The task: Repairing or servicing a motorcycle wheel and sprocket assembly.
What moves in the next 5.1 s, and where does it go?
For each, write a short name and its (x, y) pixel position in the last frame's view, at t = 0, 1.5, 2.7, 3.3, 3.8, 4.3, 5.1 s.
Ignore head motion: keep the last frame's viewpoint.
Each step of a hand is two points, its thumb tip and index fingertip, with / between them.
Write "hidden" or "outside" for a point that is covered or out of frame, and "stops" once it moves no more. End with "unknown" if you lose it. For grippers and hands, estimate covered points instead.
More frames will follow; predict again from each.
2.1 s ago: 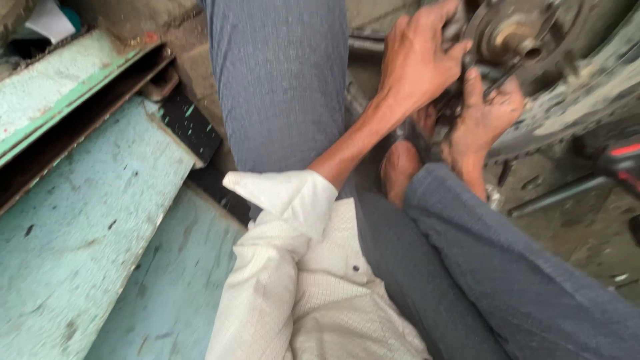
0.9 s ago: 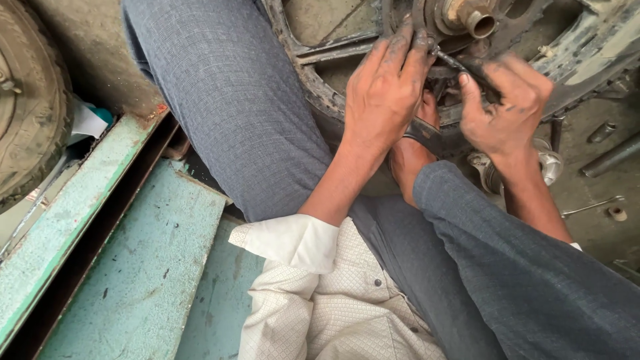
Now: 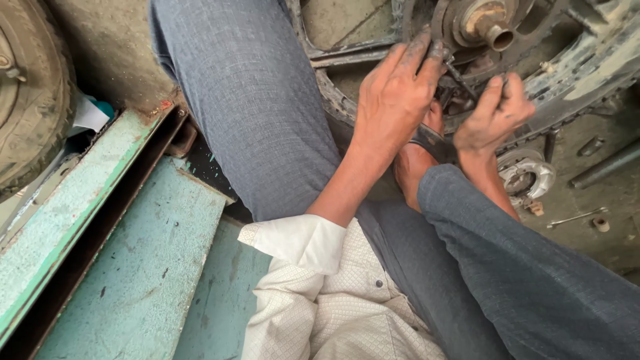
small steel spanner: (465, 86) (482, 77) (480, 54) (478, 63) (475, 66) (481, 59) (491, 53)
left hand: (429, 76)/(434, 42) (443, 70)/(435, 40) (431, 69)/(430, 53) (427, 67)/(428, 59) (429, 69)/(430, 47) (450, 67)/(436, 43) (448, 67)/(438, 45)
right hand: (492, 75)/(491, 99) (497, 91)/(503, 85) (505, 67)/(508, 52) (497, 66)/(507, 63) (489, 67)/(500, 66) (500, 54)/(530, 38) (565, 22)/(623, 1)

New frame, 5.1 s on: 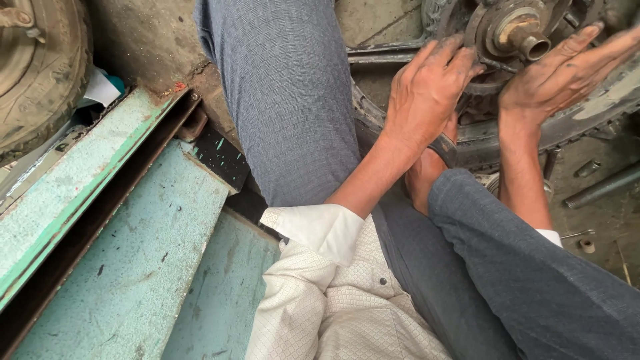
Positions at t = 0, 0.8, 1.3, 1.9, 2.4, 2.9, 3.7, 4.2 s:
small steel spanner: (508, 69) (503, 74) (503, 74) (503, 79) (525, 100) (511, 91) (514, 82) (532, 81)
left hand: (476, 72)/(469, 50) (461, 81)/(469, 57) (464, 80)/(465, 58) (469, 78)/(463, 32) (468, 70)/(454, 17) (469, 58)/(453, 27) (472, 52)/(450, 19) (482, 60)/(473, 26)
right hand: (583, 45)/(639, 30) (516, 79)/(543, 85) (512, 84)/(549, 92) (505, 81)/(530, 81) (511, 109)/(526, 103) (480, 77)/(486, 67) (476, 83)/(479, 82) (488, 77)/(494, 67)

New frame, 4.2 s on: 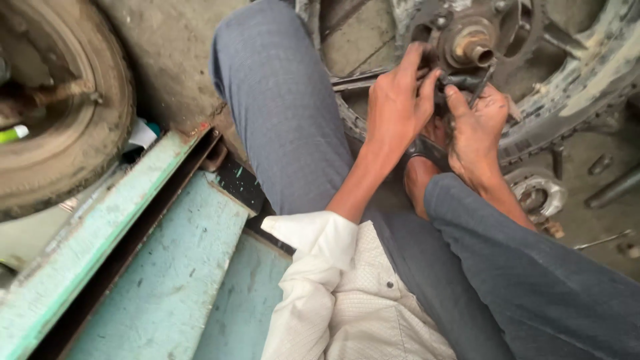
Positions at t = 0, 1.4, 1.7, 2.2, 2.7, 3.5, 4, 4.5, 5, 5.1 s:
small steel spanner: (482, 85) (524, 100) (488, 117) (526, 93) (506, 96) (472, 98) (481, 92) (483, 95) (473, 86) (479, 83)
left hand: (435, 73)/(423, 47) (484, 88)/(482, 49) (483, 87)/(490, 62) (480, 86)/(494, 65) (475, 89)/(491, 67) (469, 106)/(494, 84) (465, 102)/(491, 79) (463, 102)/(486, 81) (467, 111)/(489, 88) (467, 108)/(486, 90)
right hand: (445, 86)/(449, 77) (515, 109)/(531, 101) (491, 124)/(498, 121) (533, 114)/(538, 100) (517, 111)/(522, 101) (499, 93)/(527, 81) (544, 59)/(581, 47) (515, 82)/(536, 70) (514, 78)/(531, 69) (529, 72)/(551, 59)

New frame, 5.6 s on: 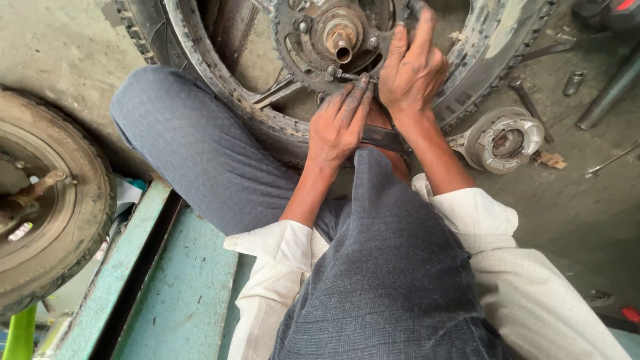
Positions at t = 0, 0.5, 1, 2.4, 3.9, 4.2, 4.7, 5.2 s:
small steel spanner: (365, 79) (363, 80) (369, 76) (335, 77) (305, 76) (300, 78) (316, 83) (312, 74)
left hand: (361, 106)/(368, 85) (358, 107)/(365, 86) (358, 101)/(362, 79) (294, 75)/(284, 63) (296, 79)/(288, 68) (300, 90)/(286, 84) (314, 112)/(308, 99) (314, 105)/(319, 114)
right hand: (405, 24)/(423, 2) (403, 28)/(414, 4) (378, 81)/(406, 31) (345, 86)/(343, 77) (320, 96)/(325, 73) (317, 93)/(323, 79) (318, 76)/(328, 73) (302, 92)/(304, 97)

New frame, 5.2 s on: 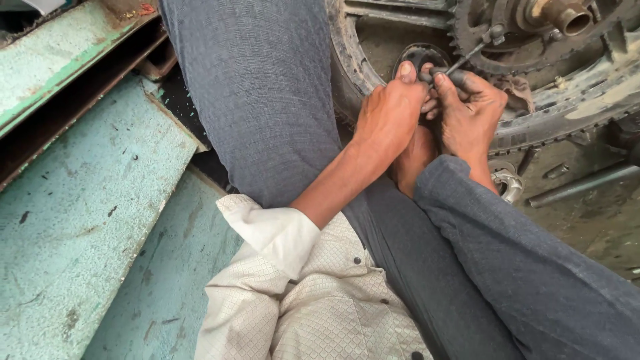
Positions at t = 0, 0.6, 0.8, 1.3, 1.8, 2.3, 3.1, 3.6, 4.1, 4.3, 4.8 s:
small steel spanner: (457, 65) (460, 67) (458, 64) (452, 57) outside outside outside outside outside outside outside
left hand: (419, 93)/(411, 104) (420, 108)/(418, 108) (421, 99)/(419, 95) (430, 95)/(431, 83) (490, 35)/outside (500, 31)/outside (507, 33)/outside (564, 11)/outside outside outside outside
right hand: (436, 75)/(430, 80) (438, 80)/(431, 86) (443, 73)/(454, 89) (515, 60)/(513, 63) (500, 54)/(502, 59) (496, 51)/(494, 64) (503, 55)/(505, 59) (535, 68)/(529, 66) (605, 18)/outside outside outside

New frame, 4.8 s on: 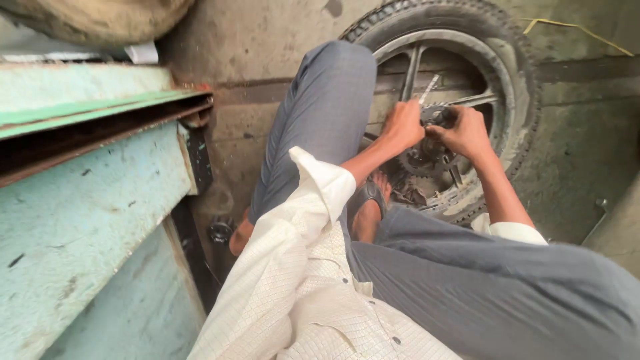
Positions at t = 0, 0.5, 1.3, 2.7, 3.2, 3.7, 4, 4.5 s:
small steel spanner: (427, 91) (436, 88) (439, 98) (419, 152) (423, 146) (402, 156) (399, 150) hidden
left hand: (422, 126)/(413, 115) (421, 122)/(420, 108) (432, 123)/(426, 99) (424, 131)/(439, 122) (424, 133)/(432, 126) (420, 130)/(439, 121) (415, 125)/(422, 111) (405, 124)/(419, 113)
right hand: (428, 132)/(442, 120) (428, 121)/(441, 118) (459, 112)/(460, 105) (429, 159)/(432, 160) (429, 162)/(434, 159) (429, 190)/(433, 183) (354, 208)/(359, 202) (341, 191)/(350, 184)

